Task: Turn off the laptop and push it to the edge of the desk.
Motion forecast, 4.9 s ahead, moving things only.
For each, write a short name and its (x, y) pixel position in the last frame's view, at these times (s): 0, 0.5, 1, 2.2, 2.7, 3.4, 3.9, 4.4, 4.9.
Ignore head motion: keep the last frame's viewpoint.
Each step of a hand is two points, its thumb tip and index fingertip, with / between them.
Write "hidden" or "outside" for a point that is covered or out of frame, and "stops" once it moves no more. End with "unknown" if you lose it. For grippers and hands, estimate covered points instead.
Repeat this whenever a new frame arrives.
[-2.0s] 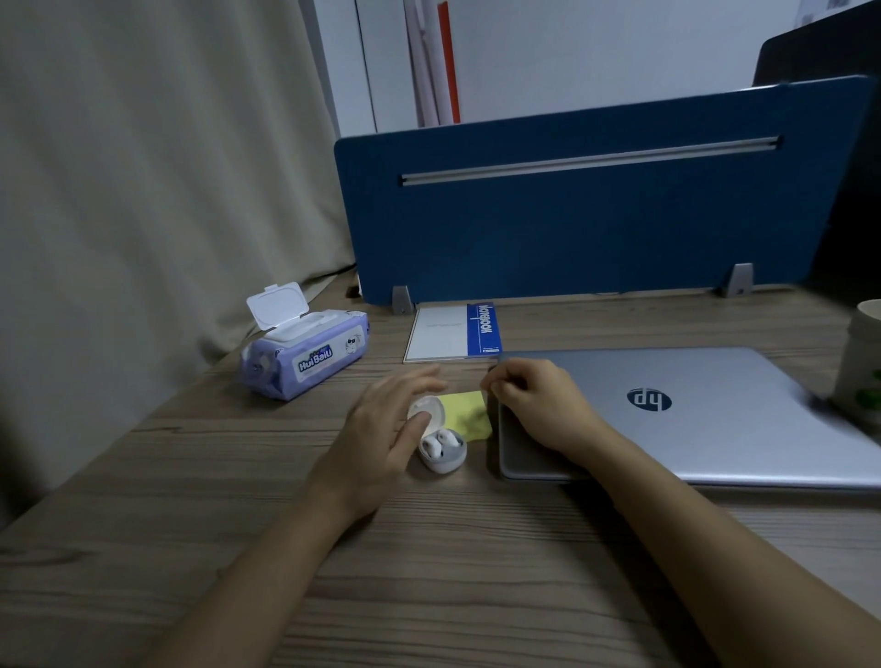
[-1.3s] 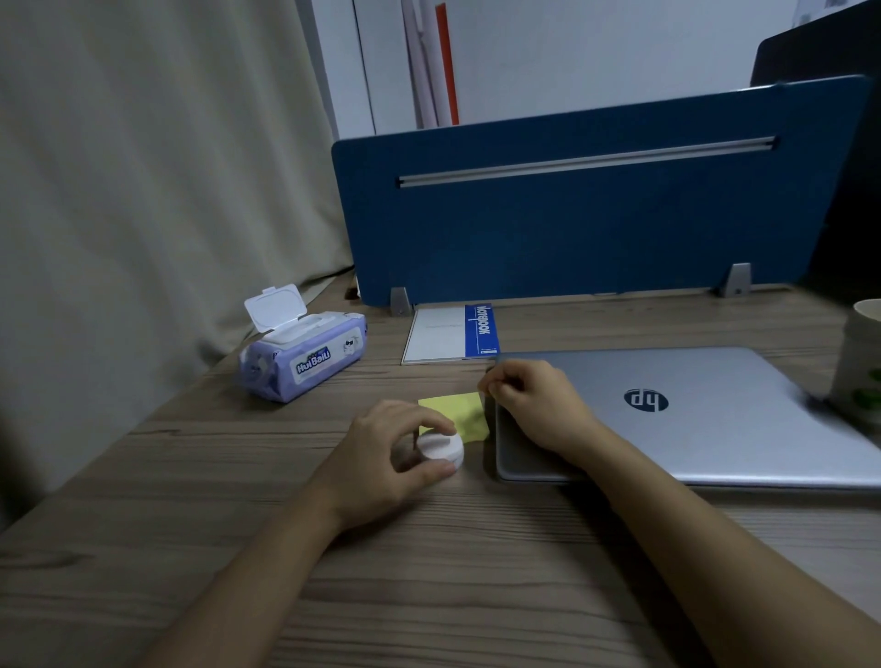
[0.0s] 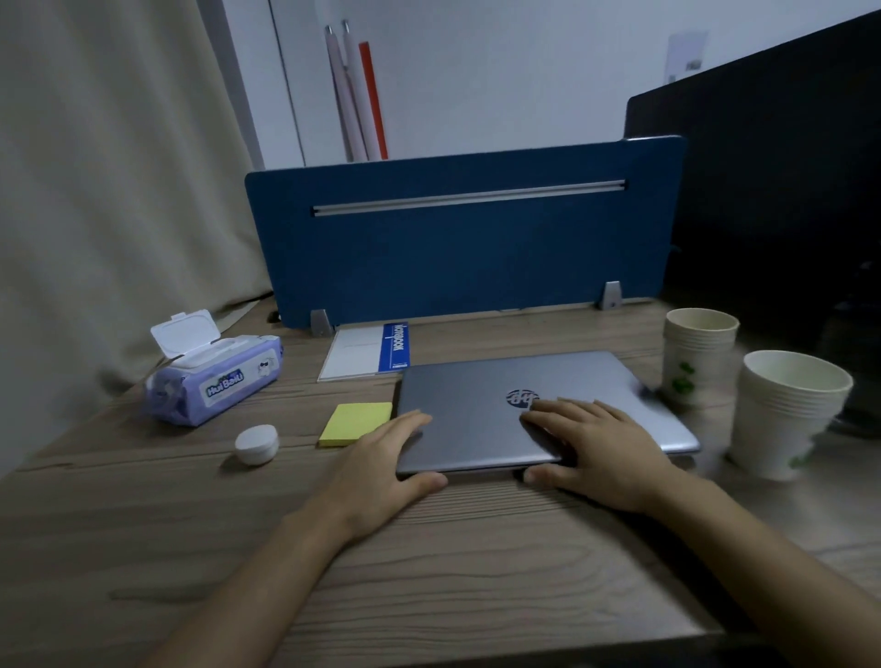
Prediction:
silver HP laptop: (530, 405) (538, 396) (516, 365) (500, 335) stops
yellow sticky note pad: (355, 423) (355, 423) (355, 423) (355, 423) (367, 399) (360, 379) (364, 351) (371, 348) (373, 351)
left hand: (447, 474)/(429, 407) (461, 453)/(452, 407) (455, 407)/(446, 377) (440, 370)/(431, 349) (380, 424)/(343, 375) (361, 401)/(341, 354) (358, 369)/(347, 336) (369, 371)/(347, 340) (356, 376)/(335, 341)
right hand: (526, 474)/(522, 406) (539, 449)/(534, 406) (520, 405)/(512, 371) (506, 365)/(495, 346) (469, 408)/(465, 391) (388, 385)/(391, 361) (384, 357)/(392, 358) (382, 360)/(392, 361) (389, 356)/(393, 360)

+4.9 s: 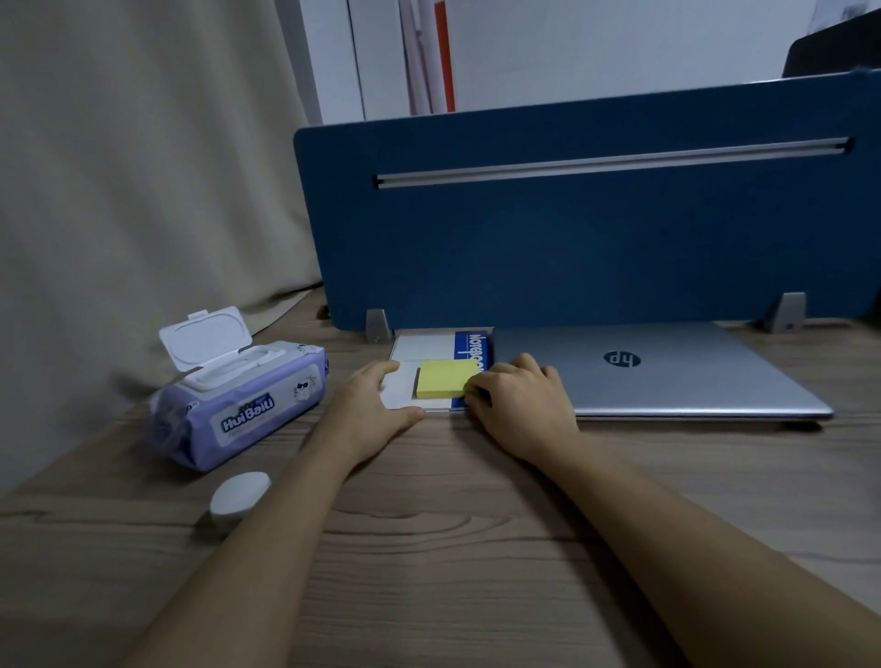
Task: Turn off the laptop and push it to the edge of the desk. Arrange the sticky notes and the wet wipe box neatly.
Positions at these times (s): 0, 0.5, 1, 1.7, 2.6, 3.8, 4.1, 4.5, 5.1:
white earphone charging case: (240, 497) (240, 497) (240, 497) (276, 483) (445, 358) (445, 367) stops
left hand: (421, 409)/(394, 357) (417, 411)/(402, 362) (362, 476)/(372, 418) (291, 514)/(276, 471) (458, 364)/(437, 339) (272, 445)/(247, 390) (232, 420)/(166, 371) (249, 403)/(175, 333) (251, 410)/(251, 358)
right hand: (469, 387)/(472, 391) (474, 397)/(475, 387) (467, 453)/(466, 415) (479, 473)/(477, 435) (512, 371)/(505, 375) (416, 456)/(409, 422) (332, 446)/(337, 419) (324, 403)/(326, 379) (338, 398)/(334, 361)

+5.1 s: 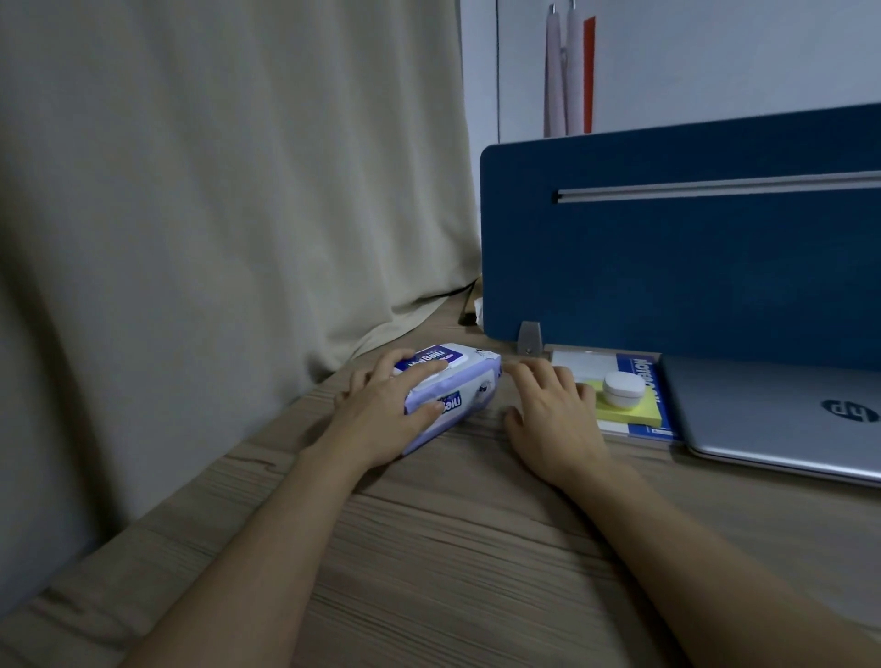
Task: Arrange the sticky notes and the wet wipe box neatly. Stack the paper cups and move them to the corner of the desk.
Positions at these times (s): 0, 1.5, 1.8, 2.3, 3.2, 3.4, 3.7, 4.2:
purple wet wipe pack: (438, 388) (515, 368) (521, 354) (519, 354) (511, 359) stops
left hand: (438, 404)/(436, 356) (541, 414)/(514, 354) (545, 390)/(519, 339) (546, 398)/(513, 345) outside outside outside outside
right hand: (511, 406)/(507, 368) (655, 437)/(647, 394) (651, 425)/(638, 381) (674, 433)/(671, 386) outside outside unknown

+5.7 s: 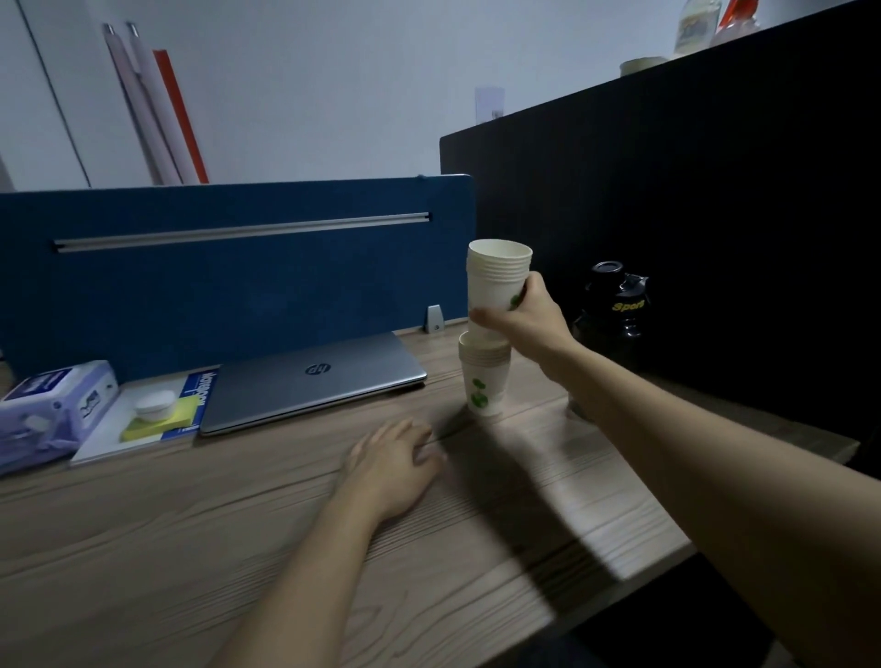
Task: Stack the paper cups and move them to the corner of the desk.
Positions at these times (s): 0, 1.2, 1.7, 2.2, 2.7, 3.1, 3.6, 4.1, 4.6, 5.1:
stack of white paper cups: (496, 289) (474, 332) (474, 332) (498, 343) (463, 303) (417, 310) (415, 356) (424, 354) (448, 335) (432, 320)
stack of cream paper cups: (485, 375) (449, 359) (410, 385) (417, 386) (420, 386) (421, 391) (425, 398) (431, 392) (452, 367) (436, 347)
left hand: (439, 451)/(431, 422) (434, 426)/(416, 399) (421, 410)/(400, 375) (429, 416)/(410, 378) (432, 419)/(413, 383) (434, 416)/(420, 385) (428, 420)/(415, 387) (389, 414)/(387, 383) (369, 398)/(372, 380) (364, 394)/(357, 376)
right hand: (472, 311)/(503, 280) (438, 366)/(464, 345) (441, 405)/(427, 369) (487, 332)/(535, 343) (459, 315)/(476, 306) (419, 348)/(433, 297) (425, 406)/(427, 352) (424, 406)/(440, 358) (438, 378)/(459, 350) (434, 363)/(447, 343)

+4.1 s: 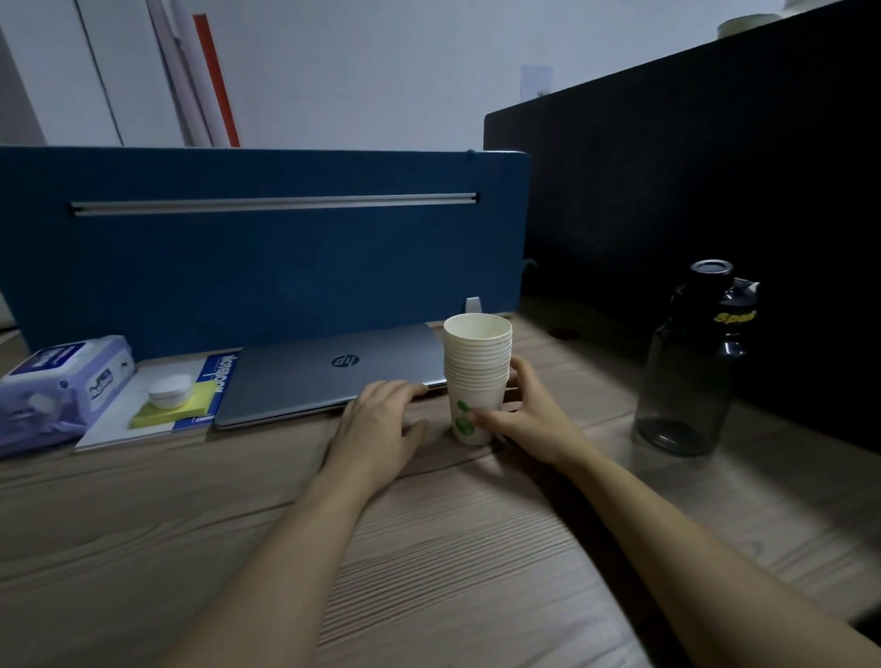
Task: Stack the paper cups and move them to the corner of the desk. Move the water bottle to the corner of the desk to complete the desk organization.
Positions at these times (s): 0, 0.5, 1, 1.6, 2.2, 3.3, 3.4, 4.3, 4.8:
stack of white paper cups: (478, 361) (502, 337) (477, 316) (445, 290) stops
stack of cream paper cups: (476, 402) (499, 373) (477, 346) (446, 313) stops
dark translucent water bottle: (694, 362) (694, 362) (694, 362) (694, 362) (694, 362) (698, 367) (690, 363) (525, 316) (497, 296)
left hand: (423, 420)/(422, 385) (401, 399)/(404, 378) (395, 394)/(388, 372) (406, 389)/(399, 362) (409, 394)/(404, 367) (469, 536)/(475, 498) (464, 527)/(473, 490) (409, 405)/(412, 374) (426, 373)/(412, 360)
right hand: (466, 417)/(485, 360) (482, 384)/(506, 352) (473, 364)/(489, 341) (445, 332)/(460, 327) (461, 339)/(469, 340) (671, 437)/(720, 418) (657, 428)/(720, 401) (506, 370)/(544, 338) (480, 342)/(513, 319)

